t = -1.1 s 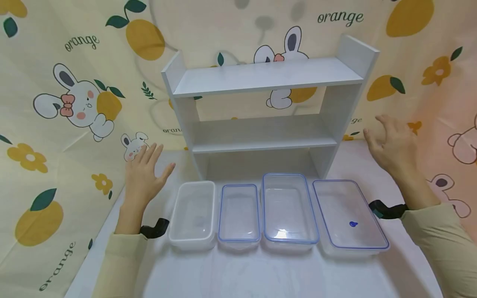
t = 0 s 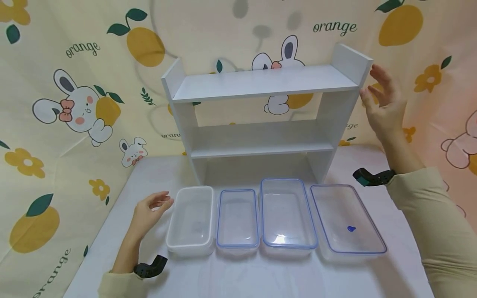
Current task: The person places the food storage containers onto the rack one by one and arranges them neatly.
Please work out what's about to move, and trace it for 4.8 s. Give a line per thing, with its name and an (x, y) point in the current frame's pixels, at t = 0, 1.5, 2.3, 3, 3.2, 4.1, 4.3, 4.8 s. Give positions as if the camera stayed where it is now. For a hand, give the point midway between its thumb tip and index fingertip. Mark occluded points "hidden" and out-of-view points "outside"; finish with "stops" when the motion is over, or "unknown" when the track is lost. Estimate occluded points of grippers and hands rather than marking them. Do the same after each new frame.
clear container with white lid: (192, 220) (191, 220) (188, 219) (188, 211) (188, 208) (192, 196) (193, 194) (197, 188)
left hand: (175, 196) (182, 215) (181, 215) (177, 206) (177, 204) (179, 191) (180, 189) (183, 183)
right hand: (369, 77) (359, 65) stops

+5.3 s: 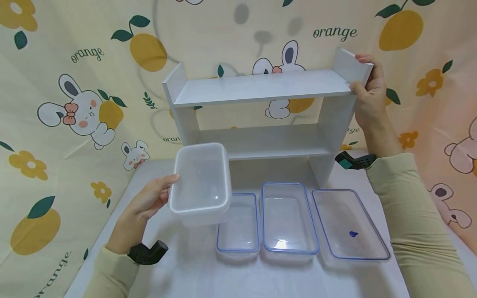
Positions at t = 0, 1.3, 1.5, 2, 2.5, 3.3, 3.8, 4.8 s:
clear container with white lid: (200, 182) (213, 162) (215, 160) (220, 148) (227, 138) (248, 118) (252, 100) (275, 79)
left hand: (185, 178) (193, 158) (194, 156) (197, 143) (202, 130) (218, 108) (221, 92) (242, 71)

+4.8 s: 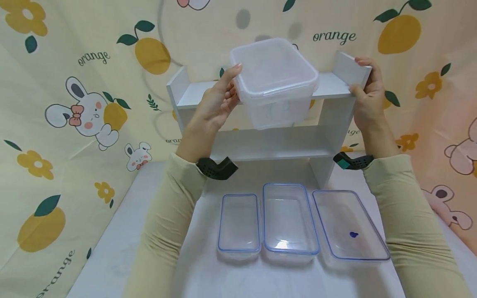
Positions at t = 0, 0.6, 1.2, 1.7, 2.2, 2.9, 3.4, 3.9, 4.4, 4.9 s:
clear container with white lid: (275, 81) (280, 80) (281, 78) (282, 74) (286, 73) (290, 73) (304, 71) (310, 70) stops
left hand: (244, 74) (250, 72) (251, 68) (253, 67) (262, 77) (276, 89) (287, 90) (295, 92) (290, 101) (286, 119)

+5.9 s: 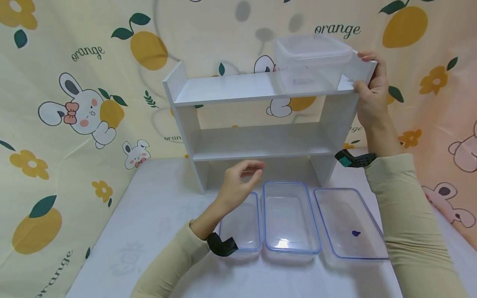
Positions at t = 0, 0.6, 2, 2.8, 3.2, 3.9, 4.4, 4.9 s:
small clear container with blue-rimmed lid: (240, 224) (240, 224) (240, 224) (240, 223) (239, 223) (238, 220) (237, 214) (235, 207)
left hand: (267, 169) (248, 180) (225, 206) (229, 217) (231, 221) (231, 221) (226, 213) (224, 206)

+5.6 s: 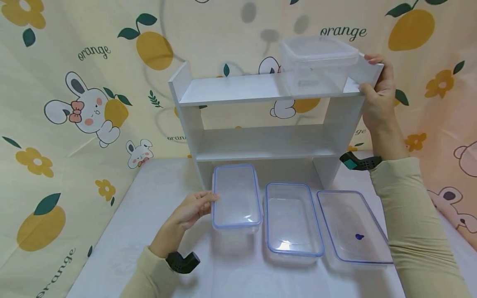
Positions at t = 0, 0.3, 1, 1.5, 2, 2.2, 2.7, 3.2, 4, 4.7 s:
small clear container with blue-rimmed lid: (236, 200) (237, 195) (238, 183) (236, 176) (235, 166) (236, 163) (236, 157) (235, 149) (235, 136) (235, 121)
left hand: (224, 197) (224, 192) (222, 180) (219, 174) (216, 164) (216, 161) (216, 153) (212, 145) (211, 130) (210, 115)

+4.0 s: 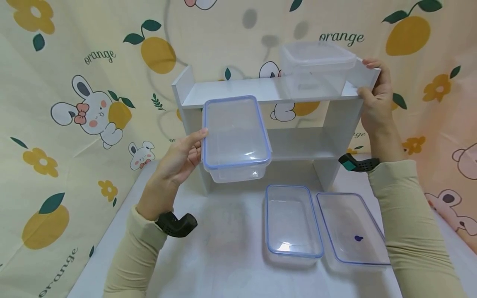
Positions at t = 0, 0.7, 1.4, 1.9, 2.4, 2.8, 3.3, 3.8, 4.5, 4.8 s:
small clear container with blue-rimmed lid: (236, 137) (236, 123) (233, 110) (234, 105) (238, 99) (239, 95) (240, 90) (240, 87) (238, 82) (237, 81)
left hand: (213, 132) (212, 117) (206, 101) (209, 96) (212, 90) (213, 87) (214, 81) (215, 78) (216, 72) (216, 70)

